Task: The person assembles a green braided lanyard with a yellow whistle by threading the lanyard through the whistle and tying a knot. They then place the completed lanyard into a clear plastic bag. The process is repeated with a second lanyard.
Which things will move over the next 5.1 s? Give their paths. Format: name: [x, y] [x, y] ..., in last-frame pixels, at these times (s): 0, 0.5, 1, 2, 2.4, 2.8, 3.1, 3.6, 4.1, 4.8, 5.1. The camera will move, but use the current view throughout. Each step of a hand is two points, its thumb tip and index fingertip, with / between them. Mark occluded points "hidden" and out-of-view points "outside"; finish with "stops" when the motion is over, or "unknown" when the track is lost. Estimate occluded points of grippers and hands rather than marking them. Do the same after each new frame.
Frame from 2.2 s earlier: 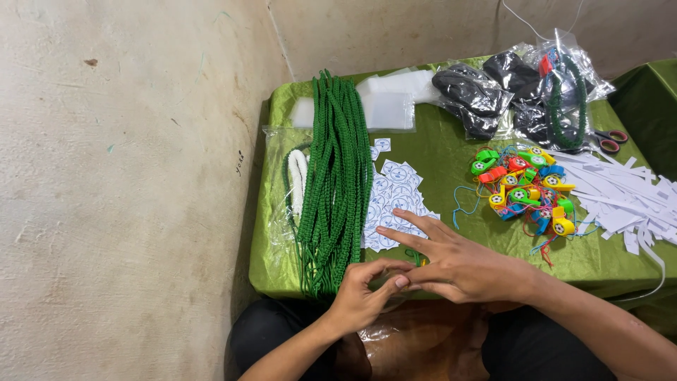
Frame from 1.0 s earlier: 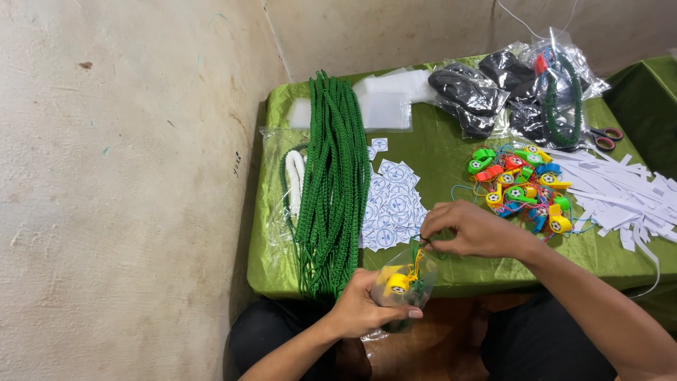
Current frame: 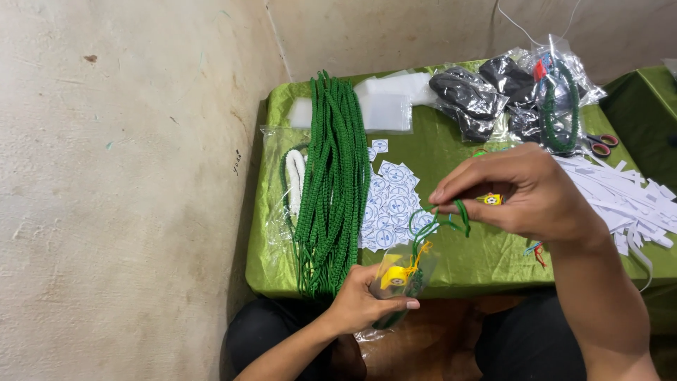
right hand: [461, 216]/[445, 202] [426, 272]/[403, 269] [423, 269]/[420, 263] [431, 246]/[424, 234] [411, 258]/[399, 253] [398, 272]/[410, 265] [407, 246]/[393, 250] [436, 251]/[418, 247] [437, 249]/[425, 237] [412, 253]/[387, 241] [413, 285]/[395, 274]

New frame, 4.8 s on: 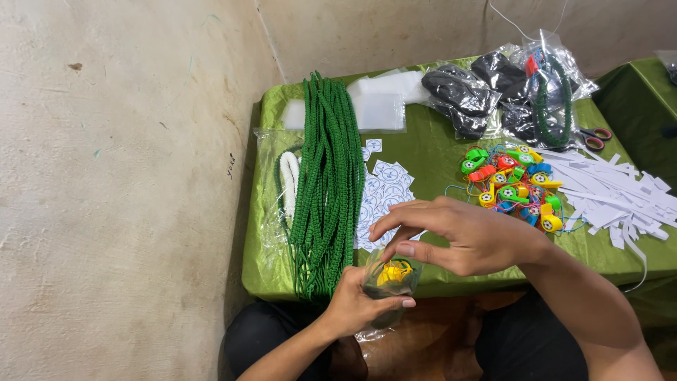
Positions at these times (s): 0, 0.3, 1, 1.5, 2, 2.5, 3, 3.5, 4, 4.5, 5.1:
clear plastic bag: [391, 288] [388, 289] [389, 284] [411, 295] [404, 291] [399, 265] [369, 242] [334, 225] [399, 98] [511, 71] [514, 96]
green lanyard with yellow whistle: [394, 282] [390, 282] [388, 276] [407, 284] [401, 288] [398, 268] [374, 253] [337, 231] [399, 107] [511, 77] [511, 100]
left hand: [408, 303]/[403, 287] [407, 300]/[396, 291] [410, 311]/[403, 269] [411, 317]/[408, 269] [410, 316]/[406, 280] [407, 303]/[408, 284] [386, 283]/[388, 256] [362, 256]/[359, 240] [361, 250]/[346, 207] [372, 256]/[362, 217] [369, 253]/[367, 234]
right hand: [403, 252]/[378, 241] [403, 284]/[387, 273] [408, 272]/[401, 270] [416, 282]/[414, 278] [414, 278]/[411, 278] [412, 243]/[412, 236] [423, 291]/[409, 264] [382, 256]/[377, 247] [425, 155]/[418, 143] [526, 98]/[529, 93] [523, 116]/[535, 100]

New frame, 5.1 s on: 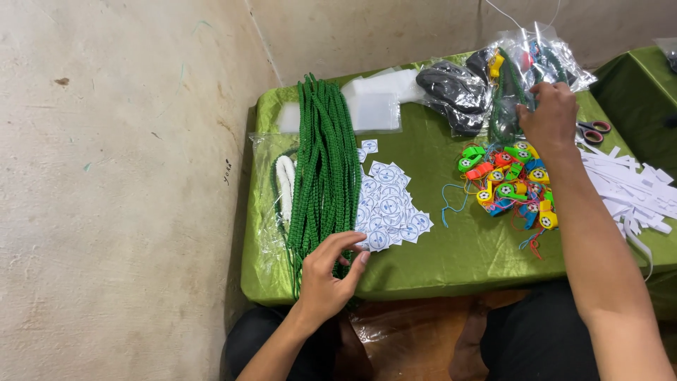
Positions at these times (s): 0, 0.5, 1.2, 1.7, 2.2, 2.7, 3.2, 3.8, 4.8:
green braided lanyard: hidden hidden hidden hidden [347, 197] [374, 199] [424, 218] [432, 227] [430, 234]
left hand: [366, 255]/[364, 236] [314, 226]/[306, 213] [350, 235]/[338, 225] [348, 234]/[337, 223] [356, 239]/[350, 227] [384, 268]/[382, 259] [347, 277]/[357, 222] [336, 238]/[347, 228] [326, 231]/[355, 231]
right hand: [521, 110]/[533, 94] [502, 129]/[509, 119] [373, 195]/[363, 189] [347, 196]/[335, 185] [340, 191]/[331, 183] [372, 185]/[373, 168] [489, 234]/[470, 229] [471, 236]/[461, 219] [432, 242]/[423, 212]

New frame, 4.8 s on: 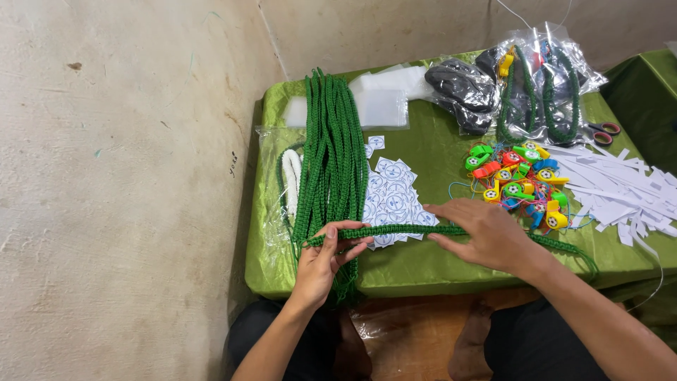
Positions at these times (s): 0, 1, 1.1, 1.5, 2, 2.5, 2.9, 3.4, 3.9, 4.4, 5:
green braided lanyard: [434, 230] [445, 222] [445, 221] [446, 219] [454, 210] [459, 209] [459, 209] [460, 206] [453, 214] [454, 214] [448, 220]
left hand: [330, 224]/[359, 225] [333, 225]/[360, 229] [332, 225]/[360, 230] [327, 224]/[363, 227] [340, 229]/[354, 214] [328, 227]/[331, 219] [325, 226]/[326, 219] [322, 226]/[320, 218] [355, 242]/[348, 223] [351, 238]/[345, 223] [361, 244]/[364, 228]
right hand: [435, 238]/[428, 208] [420, 236]/[397, 228] [420, 234]/[397, 225] [420, 232]/[404, 221] [435, 222]/[418, 212] [436, 221]/[423, 212] [440, 220]/[426, 211] [442, 216]/[431, 206] [431, 224]/[419, 215] [430, 227]/[417, 217] [420, 237]/[399, 225]

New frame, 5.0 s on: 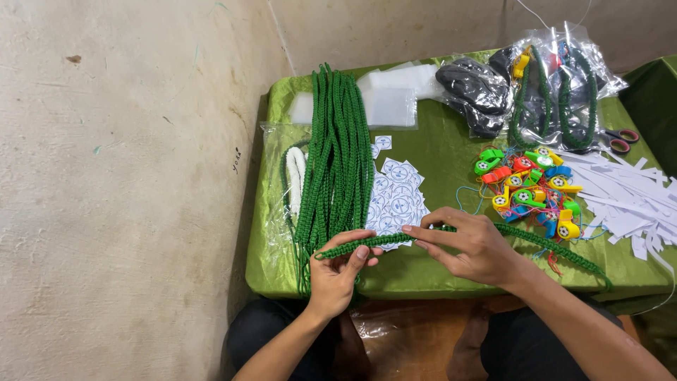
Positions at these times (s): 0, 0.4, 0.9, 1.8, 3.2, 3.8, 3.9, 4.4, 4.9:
green braided lanyard: [458, 230] [455, 232] [449, 230] [443, 238] [438, 242] [423, 236] [422, 238] [423, 243] [412, 240]
left hand: [366, 250]/[370, 233] [350, 244]/[368, 237] [331, 234]/[354, 233] [337, 240]/[370, 240] [336, 239]/[376, 239] [336, 237]/[361, 231] [346, 240]/[366, 232] [347, 240]/[373, 238] [334, 234]/[358, 232]

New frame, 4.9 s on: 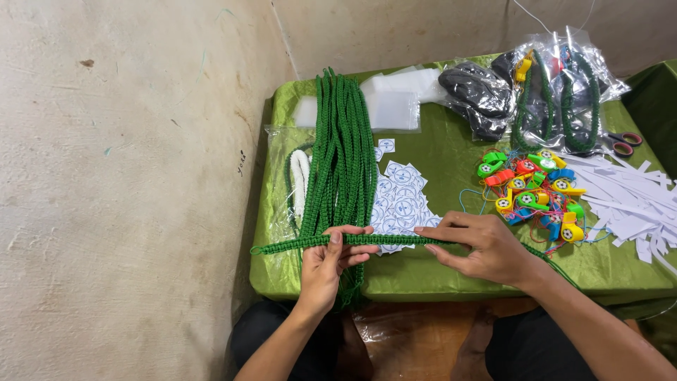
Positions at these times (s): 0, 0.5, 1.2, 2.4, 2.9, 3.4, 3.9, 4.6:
green braided lanyard: [415, 239] [412, 244] [410, 238] [400, 236] [394, 235] [391, 234] [386, 231] [383, 227]
left hand: [337, 234]/[361, 232] [366, 248]/[372, 234] [354, 241]/[367, 235] [339, 235]/[356, 233] [331, 231]/[348, 229] [324, 230]/[342, 228] [314, 225]/[331, 224] [308, 223]/[324, 222]
right hand: [435, 251]/[417, 234] [427, 256]/[411, 238] [432, 250]/[417, 231] [441, 243]/[420, 231] [450, 243]/[430, 231] [450, 243]/[432, 228] [453, 243]/[436, 229] [453, 245]/[445, 226]

